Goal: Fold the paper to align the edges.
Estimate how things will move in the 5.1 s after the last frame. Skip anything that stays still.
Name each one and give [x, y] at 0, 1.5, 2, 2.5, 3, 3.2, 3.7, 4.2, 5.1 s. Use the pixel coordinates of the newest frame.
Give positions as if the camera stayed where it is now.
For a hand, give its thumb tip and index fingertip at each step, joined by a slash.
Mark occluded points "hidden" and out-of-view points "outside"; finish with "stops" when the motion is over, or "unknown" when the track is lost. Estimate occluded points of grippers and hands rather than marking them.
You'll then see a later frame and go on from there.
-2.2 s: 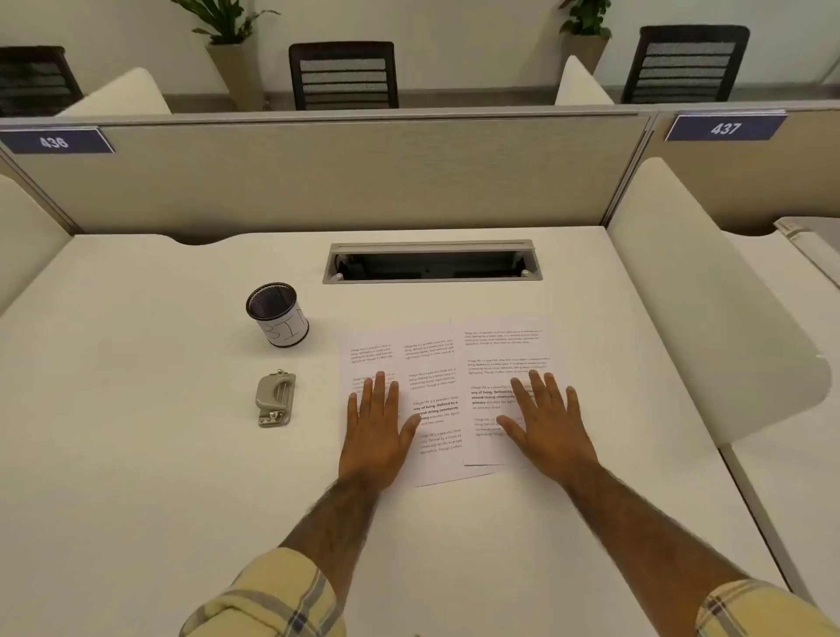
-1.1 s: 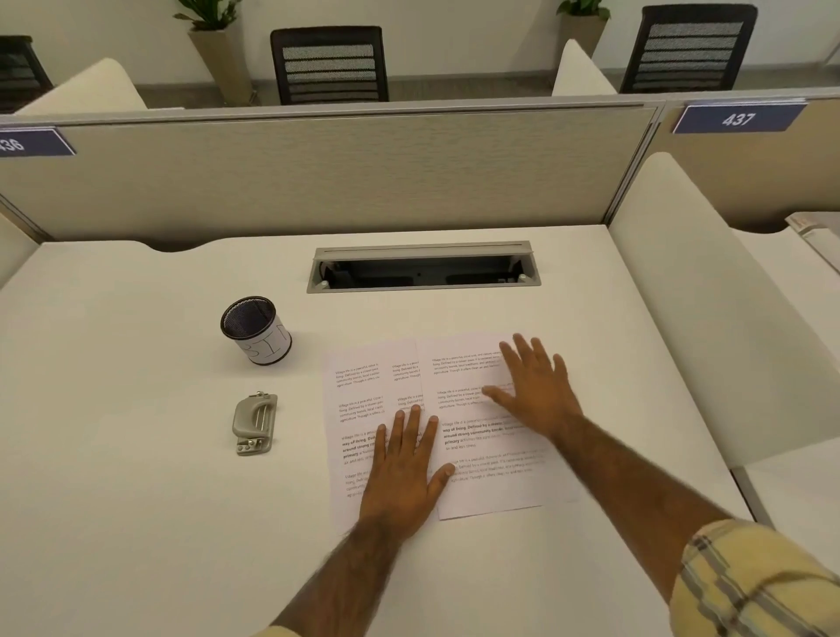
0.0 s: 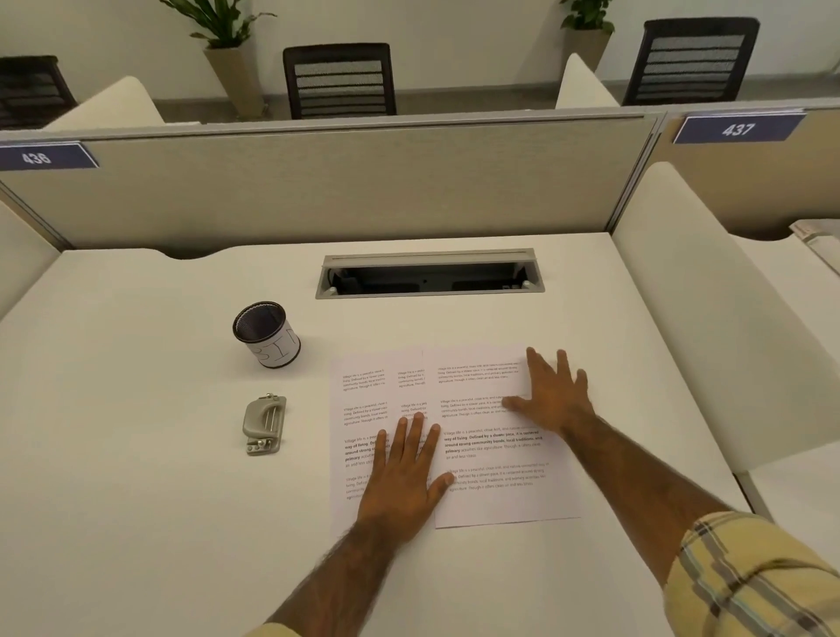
stack of printed paper sheets: [454, 436] [433, 435] [444, 444] [450, 452] [432, 456] [432, 457] [435, 453] [434, 398] [452, 408]
left hand: [448, 472]/[433, 421] [404, 464]/[388, 417] [419, 473]/[402, 423] [389, 437]/[362, 400] [394, 431]/[367, 392] [395, 432]/[367, 392] [396, 431]/[366, 393] [389, 380]/[391, 366] [411, 373]/[414, 365]
right hand: [504, 400]/[533, 351] [463, 374]/[475, 346] [502, 398]/[505, 379] [516, 404]/[509, 403] [435, 403]/[445, 364] [440, 403]/[453, 355] [450, 394]/[466, 368] [484, 373]/[477, 358] [491, 395]/[488, 376]

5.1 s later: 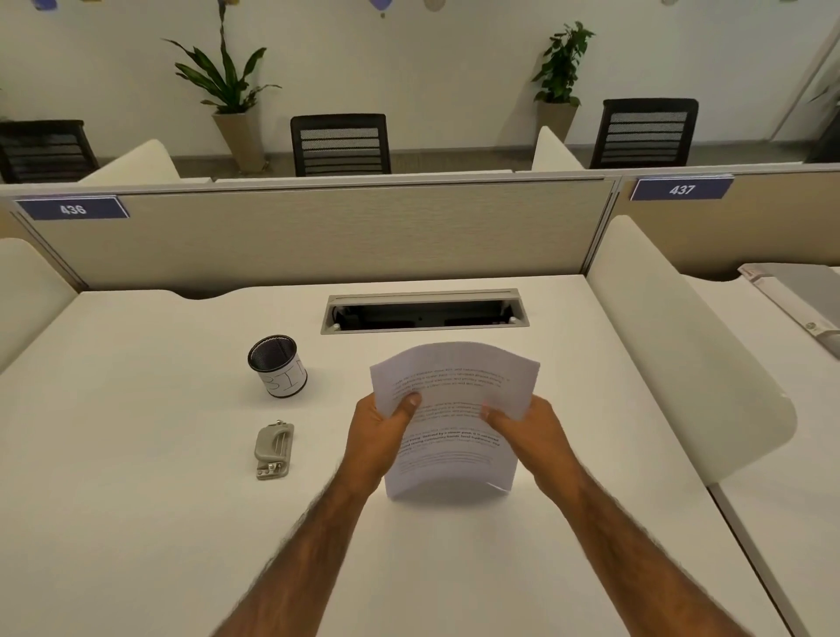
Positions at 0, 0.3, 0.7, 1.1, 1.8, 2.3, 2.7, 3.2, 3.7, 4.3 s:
stack of printed paper sheets: [453, 418] [424, 358] [446, 420] [451, 417] [439, 426] [438, 424] [453, 430] [447, 412] [447, 395] [447, 420]
left hand: [417, 388]/[420, 380] [386, 355]/[377, 332] [360, 395]/[365, 386] [373, 413]/[376, 402] [375, 436]/[375, 427] [380, 430]/[377, 421] [386, 394]/[404, 401] [376, 377]/[348, 350] [405, 387]/[408, 373] [416, 415]/[416, 402]
right hand: [485, 407]/[483, 391] [508, 438]/[506, 422] [511, 436]/[508, 417] [525, 410]/[523, 395] [513, 429]/[511, 414] [518, 429]/[515, 419] [508, 404]/[515, 365] [509, 395]/[494, 382] [496, 393]/[494, 370] [492, 422]/[484, 395]

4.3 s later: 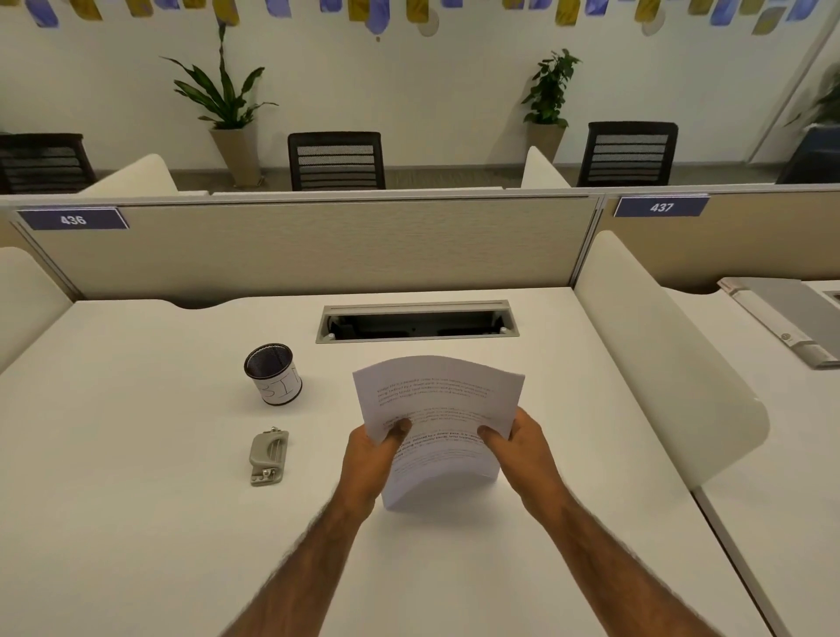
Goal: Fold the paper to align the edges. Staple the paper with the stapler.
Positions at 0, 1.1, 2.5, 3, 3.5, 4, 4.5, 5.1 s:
stack of printed paper sheets: [440, 423] [448, 439] [441, 471] [430, 468] [423, 468] [415, 465] stops
grey metal stapler (hole punch): [268, 456] [267, 454] [355, 466] [355, 466] [352, 466] [355, 465] [356, 465] [360, 472]
left hand: [409, 418]/[410, 406] [252, 447]/[242, 448] [341, 456]/[344, 466] [342, 458]/[345, 464] [342, 456]/[345, 463] [343, 457]/[345, 463] [343, 409]/[322, 401] [351, 416]/[326, 404]
right hand: [482, 425]/[475, 399] [503, 435]/[496, 438] [496, 470]/[490, 476] [484, 464]/[478, 469] [474, 460]/[468, 466] [466, 458]/[460, 463] stops

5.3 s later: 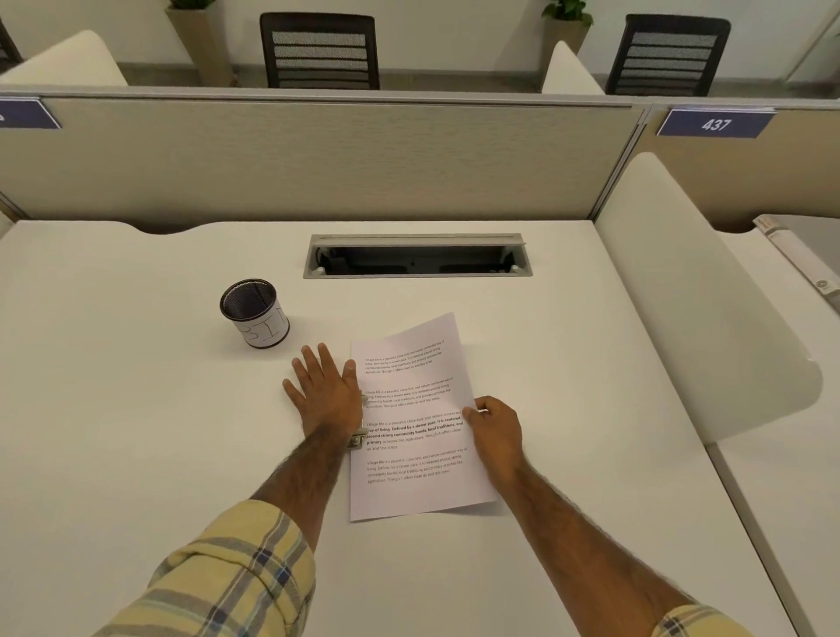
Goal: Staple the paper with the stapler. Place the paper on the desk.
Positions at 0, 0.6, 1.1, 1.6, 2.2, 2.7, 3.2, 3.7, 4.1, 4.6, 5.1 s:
stack of printed paper sheets: [415, 420] [415, 422] [416, 420] [423, 411] [490, 370] [522, 385] [552, 365] [546, 353] [549, 349] [540, 340] [540, 340]
grey metal stapler (hole punch): [358, 426] [358, 427] [357, 426] [351, 419] [263, 417] stops
left hand: [345, 366]/[319, 348] [340, 372]/[318, 350] [348, 364]/[328, 351] [343, 403]/[344, 408] [253, 402]/[255, 404] [377, 369]/[377, 368] [492, 370]/[492, 373] [496, 352]/[489, 343] [507, 348]/[490, 324] [534, 363]/[505, 327] [537, 365]/[506, 328]
right hand: [470, 410]/[464, 415] [469, 411]/[463, 415] [470, 407]/[464, 410] [478, 400]/[472, 402] [543, 378]/[540, 379] [578, 404]/[574, 404] [606, 367]/[606, 374] [592, 348]/[590, 347] [599, 346]/[594, 340] [577, 344]/[590, 326] [567, 353]/[579, 328]

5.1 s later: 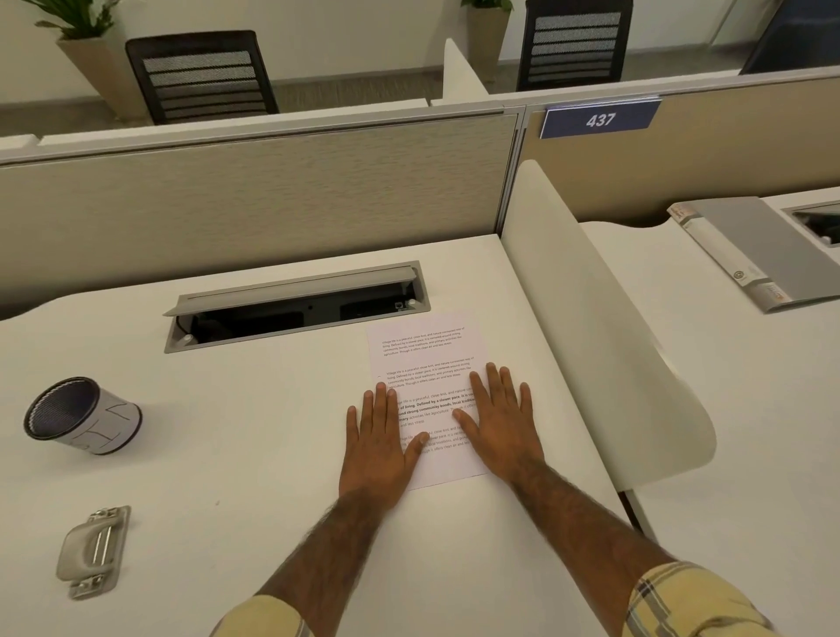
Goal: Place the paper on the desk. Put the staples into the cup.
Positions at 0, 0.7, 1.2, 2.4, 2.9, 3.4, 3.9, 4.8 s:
left hand: [421, 432]/[388, 388] [330, 465]/[296, 422] [172, 620]/[140, 562] [182, 608]/[162, 553] [186, 607]/[163, 553] [187, 607]/[163, 552] [187, 609]/[161, 554] [184, 611]/[155, 554]
right hand: [459, 407]/[477, 370] [434, 435]/[444, 404] [287, 555]/[294, 519] [218, 495]/[225, 495] [209, 489]/[212, 492] [78, 405]/[81, 406] [52, 390]/[45, 392] [82, 448]/[109, 458]

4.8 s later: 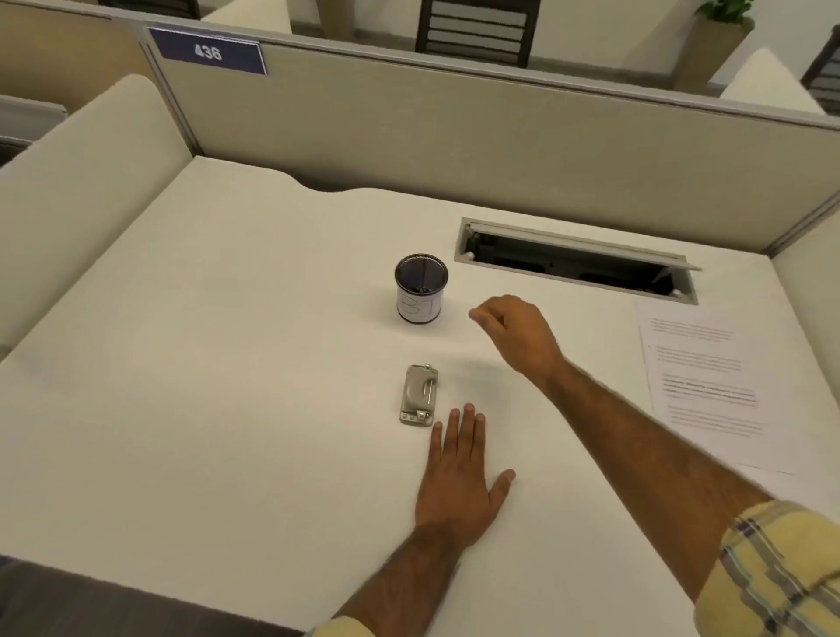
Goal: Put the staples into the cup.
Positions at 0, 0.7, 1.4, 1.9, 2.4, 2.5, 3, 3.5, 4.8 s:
right hand: [473, 312]/[476, 328] [555, 472]/[523, 436] [542, 428]/[531, 424] [538, 430]/[533, 436] [532, 427]/[526, 427] [532, 424]/[528, 426] [550, 400]/[551, 404] [466, 284]/[469, 288] [457, 259]/[453, 279]

